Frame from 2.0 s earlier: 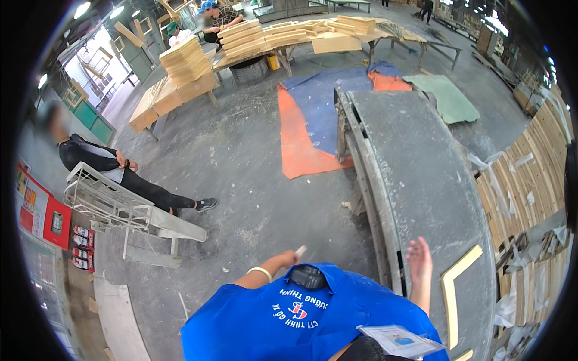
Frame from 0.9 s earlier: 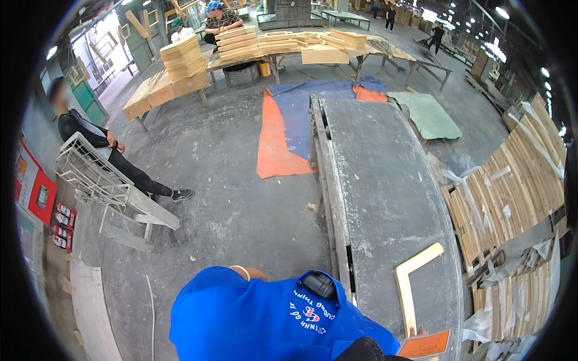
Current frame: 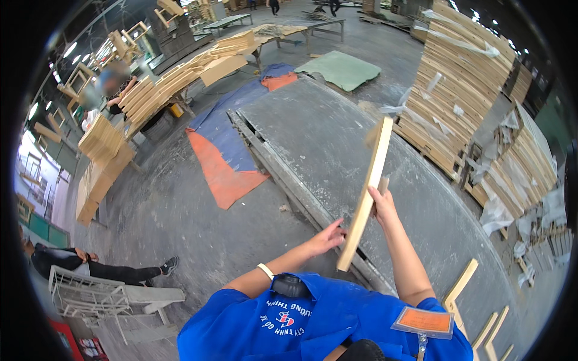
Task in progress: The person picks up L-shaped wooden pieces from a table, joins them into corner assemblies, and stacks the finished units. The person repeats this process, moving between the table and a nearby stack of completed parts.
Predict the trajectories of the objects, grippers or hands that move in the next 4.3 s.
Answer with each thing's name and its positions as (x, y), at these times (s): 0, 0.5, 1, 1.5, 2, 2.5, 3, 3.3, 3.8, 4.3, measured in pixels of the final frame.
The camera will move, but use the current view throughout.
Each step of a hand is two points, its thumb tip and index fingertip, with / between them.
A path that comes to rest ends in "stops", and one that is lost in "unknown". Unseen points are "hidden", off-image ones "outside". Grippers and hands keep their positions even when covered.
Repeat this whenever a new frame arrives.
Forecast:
L-shaped wooden piece: (374, 176) (342, 157) (301, 229) (396, 247) (442, 267) (442, 269) (446, 262) (454, 251) (456, 245) (456, 245)
black air blow gun: (439, 342) (439, 342) (439, 342) (439, 342) (433, 340) (430, 324) (472, 286) (463, 337) (448, 350) (517, 342)
small folded sandpaper: (383, 185) (349, 185) (380, 232) (403, 270) (413, 290) (420, 305) hidden hidden hidden hidden
left hand: (342, 240)/(341, 219) (304, 242)/(300, 226) (296, 241)/(297, 220) (318, 280)/(320, 267) (382, 286)/(380, 275) (383, 291)/(380, 277) (381, 286)/(384, 268) (398, 266)/(398, 255) (427, 317)/(444, 307) (448, 315)/(458, 303)
right hand: (369, 187)/(368, 185) (330, 179)/(327, 172) (293, 240)/(293, 224) (391, 276)/(393, 264) (422, 341)/(430, 339) (425, 328)/(420, 320) (465, 288)/(465, 291) (457, 338)/(457, 340) (445, 354)/(440, 354) (513, 343)/(515, 331)

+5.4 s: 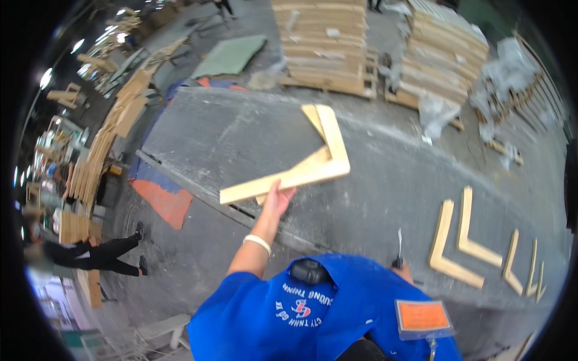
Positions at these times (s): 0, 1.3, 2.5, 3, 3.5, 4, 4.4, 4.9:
L-shaped wooden piece: (312, 161) (312, 161) (312, 161) (312, 161) (312, 161) (312, 161) (320, 182) (317, 185)
L-shaped wooden piece: (318, 172) (310, 150) (344, 175) (339, 175) (337, 147) (337, 147) (335, 179) (329, 178)
L-shaped wooden piece: (445, 267) (445, 267) (428, 219) (465, 192) (354, 189) (320, 176) (316, 177) (311, 178)
left hand: (278, 179)/(285, 178) (276, 181)/(270, 171) (299, 224)/(293, 215) (301, 223)/(289, 207) (302, 230)/(297, 209) (302, 217)/(293, 205) (267, 224)/(273, 231) (264, 222)/(266, 226)
right hand: (389, 267)/(392, 260) (384, 276)/(393, 272) (417, 233)/(427, 228) (468, 167)/(466, 165) (407, 120)/(382, 117) (355, 153)/(364, 150) (345, 138)/(348, 146) (334, 143)/(334, 151)

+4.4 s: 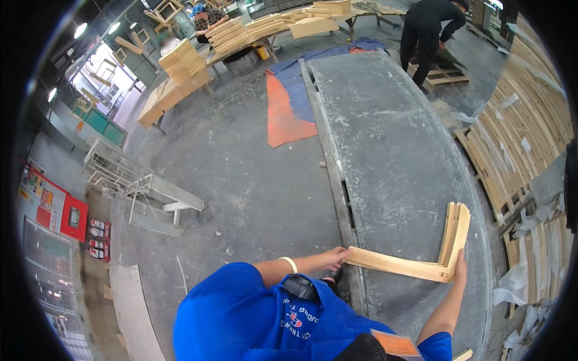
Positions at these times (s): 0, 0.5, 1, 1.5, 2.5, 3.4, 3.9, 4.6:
L-shaped wooden piece: (424, 275) (424, 274) (348, 247) (236, 151) (187, 85) (182, 70) (174, 54) (176, 48)
L-shaped wooden piece: (425, 272) (425, 268) (356, 242) (250, 158) (188, 87) (182, 70) (174, 55) (176, 48)
L-shaped wooden piece: (426, 268) (426, 265) (349, 237) (239, 157) (187, 87) (181, 70) (173, 56) (175, 50)
left hand: (353, 248)/(347, 253) (355, 248)/(349, 247) (261, 219)/(264, 213) (173, 163)/(180, 157) (147, 121)/(152, 117) (154, 97)/(158, 96) (150, 74)/(154, 74) (155, 60)/(158, 61)
right hand: (463, 250)/(456, 255) (454, 246)/(446, 249) (410, 219)/(401, 217) (311, 133)/(308, 136) (209, 73)/(212, 75) (192, 60)/(194, 63) (184, 46)/(186, 48) (181, 42)/(185, 45)

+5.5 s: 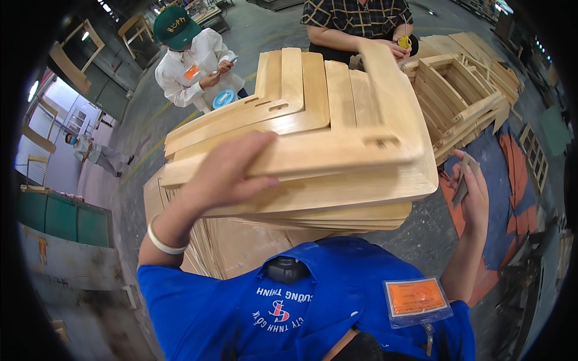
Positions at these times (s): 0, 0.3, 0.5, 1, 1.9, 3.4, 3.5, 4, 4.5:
L-shaped wooden piece: (379, 194) (389, 156) (393, 159) (397, 161) (396, 158) (371, 189) (372, 188) (375, 188) (350, 165)
L-shaped wooden piece: (384, 185) (378, 186) (376, 188) (374, 194) (381, 188) (256, 99) stops
L-shaped wooden piece: (352, 151) (226, 95) (219, 96) (238, 102) (244, 88) stops
small folded sandpaper: (465, 179) (453, 193) (449, 196) (451, 200) (445, 194) (438, 194) (438, 195) (449, 185) (445, 171)
left hand: (269, 180)/(270, 135) (185, 124)/(182, 97) (187, 122)/(185, 100) (204, 124)/(208, 106) (319, 219)/(329, 175) (221, 119)/(218, 108) (226, 120)/(219, 107) (314, 229)/(335, 175) (309, 192)/(320, 141)
right hand: (467, 166)/(456, 153) (449, 190)/(445, 172) (443, 192)/(439, 177) (445, 194)/(441, 181) (420, 201)/(435, 170) (419, 199)/(430, 171) (418, 199)/(429, 171) (437, 181)/(436, 160) (427, 167)/(432, 139)

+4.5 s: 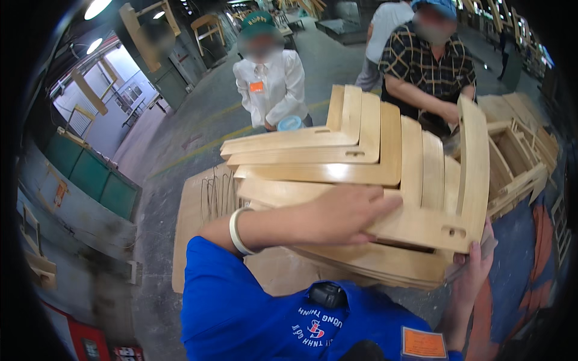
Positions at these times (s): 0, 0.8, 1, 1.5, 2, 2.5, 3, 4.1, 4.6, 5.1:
L-shaped wooden piece: (420, 227) (309, 120) (311, 123) (319, 125) (333, 125) (333, 125) hidden hidden hidden hidden
small folded sandpaper: (488, 244) (481, 272) (469, 275) (454, 275) (454, 291) outside hidden hidden hidden hidden
left hand: (373, 242)/(394, 198) (273, 132)/(277, 111) (276, 134)/(282, 116) (303, 124)/(294, 126) (307, 107)/(301, 102) (498, 286)/(510, 272) (483, 336)/(481, 333) unknown
right hand: (475, 238)/(483, 213) (480, 263)/(484, 247) (454, 277)/(467, 253) (436, 281)/(456, 251) (436, 291)/(459, 269) outside unknown

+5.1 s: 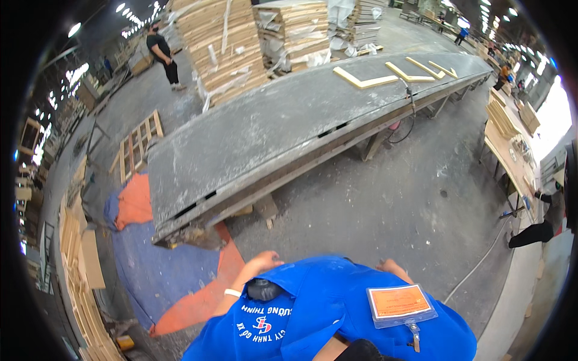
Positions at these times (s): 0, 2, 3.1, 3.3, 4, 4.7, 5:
L-shaped wooden piece: (370, 83) (361, 89) (381, 90) (381, 90) (388, 74) (410, 72) (419, 64)
L-shaped wooden piece: (413, 79) (413, 79) (410, 77) (410, 77) (445, 62) (447, 56) (436, 54)
small folded sandpaper: hidden (435, 132) hidden hidden (448, 72) (448, 71) (435, 68)
left hand: (283, 264)/(278, 256) (371, 93)/(369, 85) (374, 99)/(373, 106) (375, 105)/(365, 96) (380, 83)/(375, 78) (409, 82)/(403, 77) (436, 77)/(429, 76)
right hand: (374, 267)/(381, 267) (433, 132)/(434, 134) (411, 91)/(408, 84) (407, 90)/(403, 85) (446, 74)/(443, 72) (448, 64)/(441, 65) (434, 61)/(426, 62)

